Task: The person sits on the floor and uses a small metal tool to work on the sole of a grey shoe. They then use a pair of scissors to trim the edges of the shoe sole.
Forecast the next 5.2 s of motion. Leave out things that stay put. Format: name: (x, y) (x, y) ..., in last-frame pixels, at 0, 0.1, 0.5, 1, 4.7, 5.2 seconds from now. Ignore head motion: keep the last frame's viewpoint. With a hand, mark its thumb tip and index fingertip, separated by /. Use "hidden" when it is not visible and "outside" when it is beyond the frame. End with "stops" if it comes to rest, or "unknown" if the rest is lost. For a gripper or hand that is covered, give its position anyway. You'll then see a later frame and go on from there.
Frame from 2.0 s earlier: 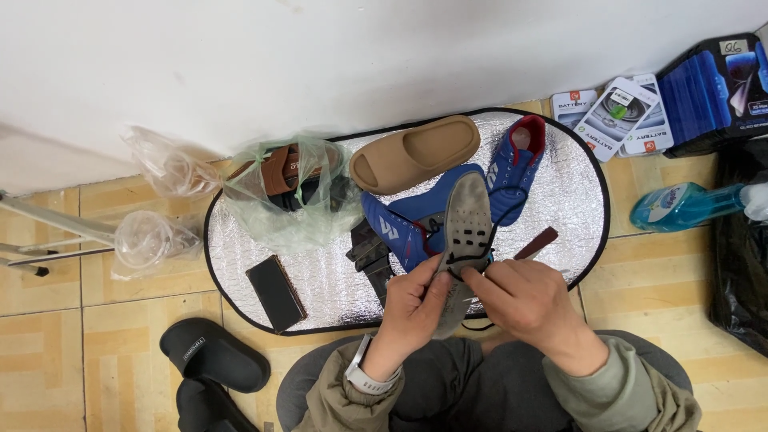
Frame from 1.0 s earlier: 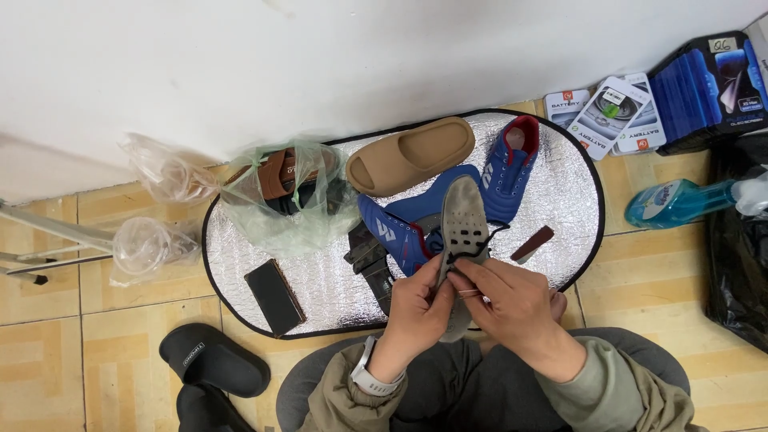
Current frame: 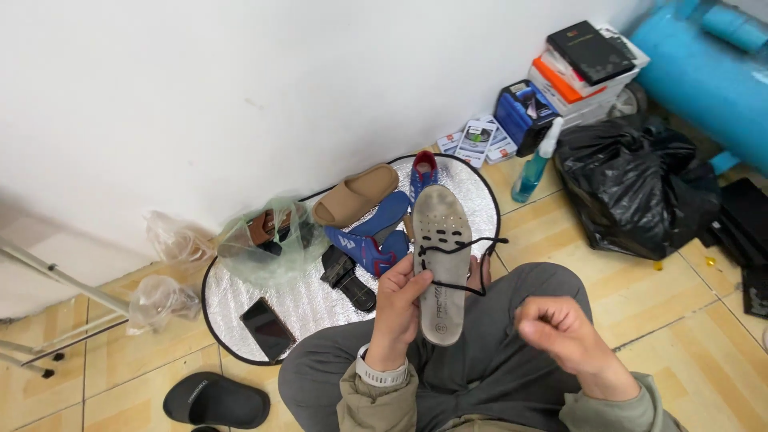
grey shoe insole: (442, 264) (457, 268) (486, 290) (414, 302) (426, 255) (422, 255)
black shoelace: (454, 252) (469, 255) (508, 297) (435, 308) (438, 270) (433, 271)
left hand: (429, 275)/(430, 253) (443, 275)/(445, 253) (470, 285)/(476, 265) (399, 308)/(400, 286) (415, 262)/(415, 245) (412, 263)/(411, 247)
right hand: (515, 317)/(516, 330) (525, 343)/(515, 346) (517, 293)/(511, 288) (495, 362)/(499, 359) (567, 394)/(552, 399) unknown

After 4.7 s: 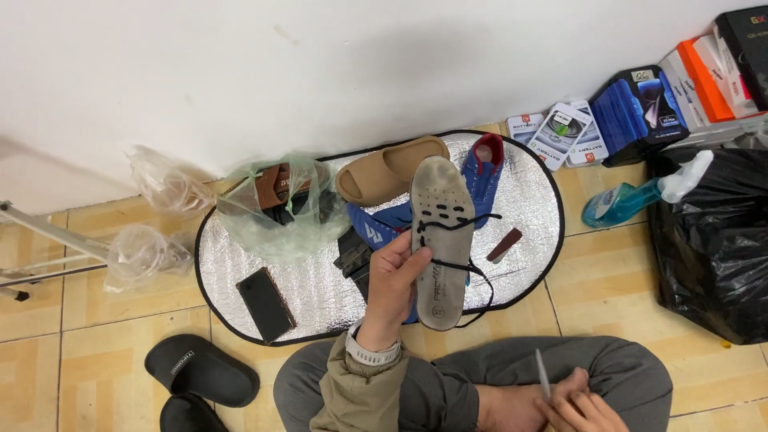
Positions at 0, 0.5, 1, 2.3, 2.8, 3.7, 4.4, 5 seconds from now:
grey shoe insole: (443, 242) (437, 242) (449, 254) (464, 267) (460, 258) (476, 286) (476, 289) (478, 294)
black shoelace: (454, 264) (447, 264) (456, 276) (467, 267) (464, 259) (475, 284) (474, 285) (472, 290)
gold-handled scissors: (548, 396) hidden hidden (527, 304) (524, 306) (544, 307) stops
left hand: (428, 250)/(431, 226) (424, 251)/(425, 228) (435, 269)/(439, 244) (450, 295)/(458, 267) (448, 291)/(452, 256) (456, 310)/(468, 281) (456, 308)/(468, 282) (460, 311)/(475, 282)

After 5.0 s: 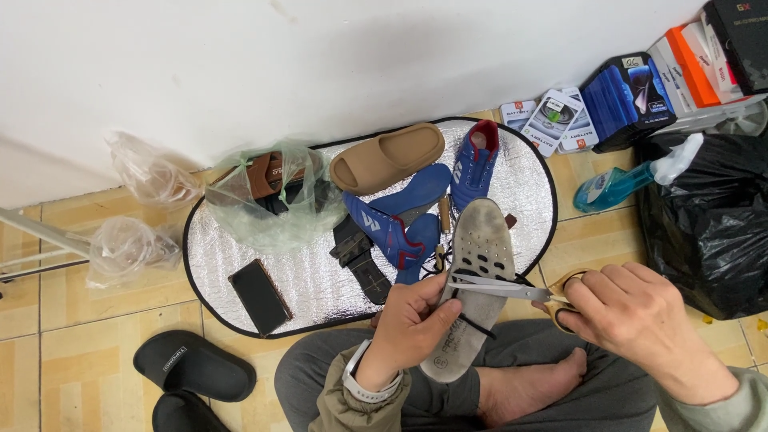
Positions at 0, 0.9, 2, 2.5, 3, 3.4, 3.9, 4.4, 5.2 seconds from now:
grey shoe insole: (474, 289) (471, 280) (481, 296) (482, 296) (483, 292) (476, 283) (466, 263) stops
black shoelace: (468, 286) (466, 268) (475, 305) (476, 308) (474, 304) (471, 299) (466, 252) (465, 243) (464, 251)
gold-handled scissors: (539, 295) (543, 286) (528, 291) (528, 296) (527, 295) (554, 286) (512, 304) (523, 295) (513, 303)
left hand: (457, 308)/(471, 278) (454, 295)/(464, 264) (467, 300)/(474, 292) (467, 300)/(469, 303) (468, 300)/(469, 299) (463, 297)/(469, 263) (451, 283)/(454, 249) (445, 277)/(446, 246) (447, 283)/(449, 246)
right hand: (562, 302)/(576, 292) (543, 311)/(571, 293) (547, 305)/(567, 295) (548, 311)/(560, 296) (546, 309)/(563, 300) (550, 313)/(580, 297) (516, 327)/(542, 321) (518, 320)/(546, 328) (513, 329)/(539, 324)

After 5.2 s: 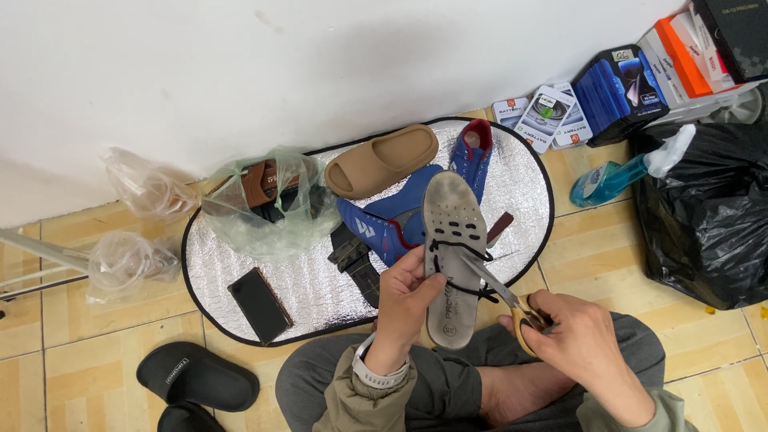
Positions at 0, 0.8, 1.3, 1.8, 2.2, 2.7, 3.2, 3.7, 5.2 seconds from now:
grey shoe insole: (455, 259) (458, 259) (461, 261) (452, 248) (460, 253) (454, 249) (448, 241) (480, 277) (497, 294)
black shoelace: (458, 248) (464, 240) (469, 238) (457, 272) (465, 277) (463, 238) (449, 262) (482, 342) (493, 322)
gold-handled scissors: (509, 299) (532, 300) (532, 268) (529, 277) (552, 263) (508, 243) (479, 285) (541, 298) (514, 248)
left hand: (442, 281)/(443, 244) (444, 281)/(446, 244) (447, 280)/(448, 245) (440, 275)/(440, 241) (441, 274)/(446, 246) (439, 266)/(446, 240) (429, 249)/(429, 226) (480, 301)/(460, 260) (476, 309)/(476, 278)
right hand: (510, 324)/(535, 319) (531, 325)/(557, 319) (517, 292)/(541, 304) (522, 298)/(547, 299) (510, 273)/(531, 259) (476, 245)/(497, 236) (460, 293)/(479, 283) (544, 316)/(563, 303) (506, 276)/(527, 260)

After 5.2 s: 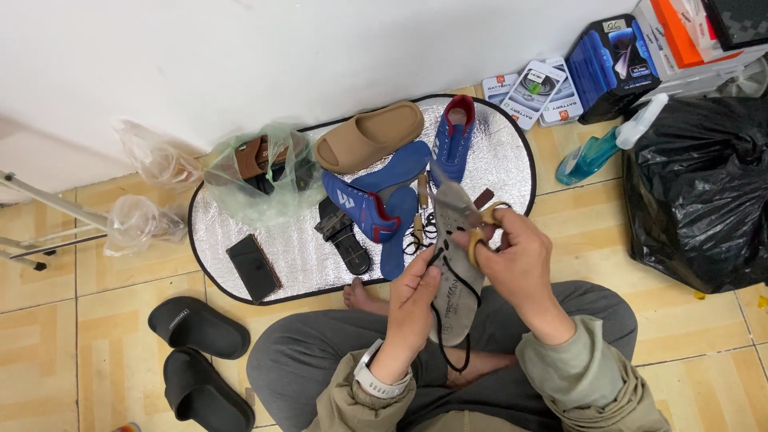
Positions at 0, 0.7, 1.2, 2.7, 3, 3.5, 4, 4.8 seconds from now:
grey shoe insole: (457, 264) (442, 229) (432, 234) (426, 237) (428, 238) (426, 237) (428, 239) (432, 239)
black shoelace: (451, 290) (427, 282) (423, 278) (423, 286) stops
gold-handled scissors: (470, 217) (449, 261) (478, 256) (475, 279) (473, 281) stops
left hand: (435, 276)/(440, 248) (418, 245)/(421, 220) (409, 251)/(411, 223) (407, 265)/(406, 233) stops
right hand: (461, 245)/(482, 230) (461, 280)/(464, 254) (490, 271)/(506, 249) (499, 292)/(506, 288) (497, 293)/(505, 287) (494, 295)/(504, 294) (489, 301)/(499, 299) (494, 299)/(501, 299)

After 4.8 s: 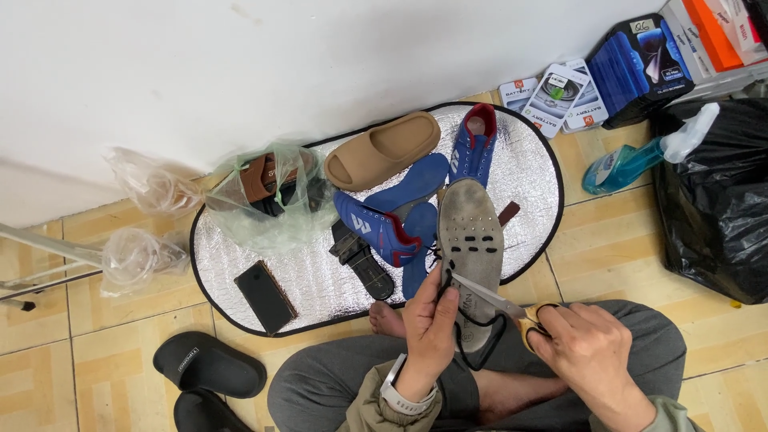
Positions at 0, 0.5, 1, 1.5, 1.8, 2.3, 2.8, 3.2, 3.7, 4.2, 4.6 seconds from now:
grey shoe insole: (472, 265) (459, 262) (454, 261) (449, 261) (444, 260) (447, 262) (446, 263) (444, 261) (447, 263) stops
black shoelace: (468, 317) (460, 313) (453, 317) (447, 315) (445, 314) (448, 316) (446, 314) (446, 311) (447, 313) stops
gold-handled scissors: (512, 311) (514, 304) (512, 303) (496, 301) (502, 309) (510, 302) (501, 302) (502, 306) stops
left hand: (453, 295)/(448, 259) (443, 287)/(438, 256) (437, 291)/(434, 260) (427, 290)/(426, 257) (421, 291)/(423, 255) (422, 297)/(424, 256) (423, 301)/(424, 255) (430, 295)/(423, 255) (431, 297)/(425, 256) (432, 292)/(423, 254) (434, 291)/(427, 255)
right hand: (539, 324)/(547, 325) (527, 314)/(551, 334) (513, 316)/(538, 318) (515, 315)/(535, 314) (530, 326)/(535, 310) (545, 322)/(549, 306) (525, 317)/(534, 304) (527, 326)/(535, 315) (529, 322)/(539, 318) (527, 318)/(548, 318) (531, 327)/(540, 316)

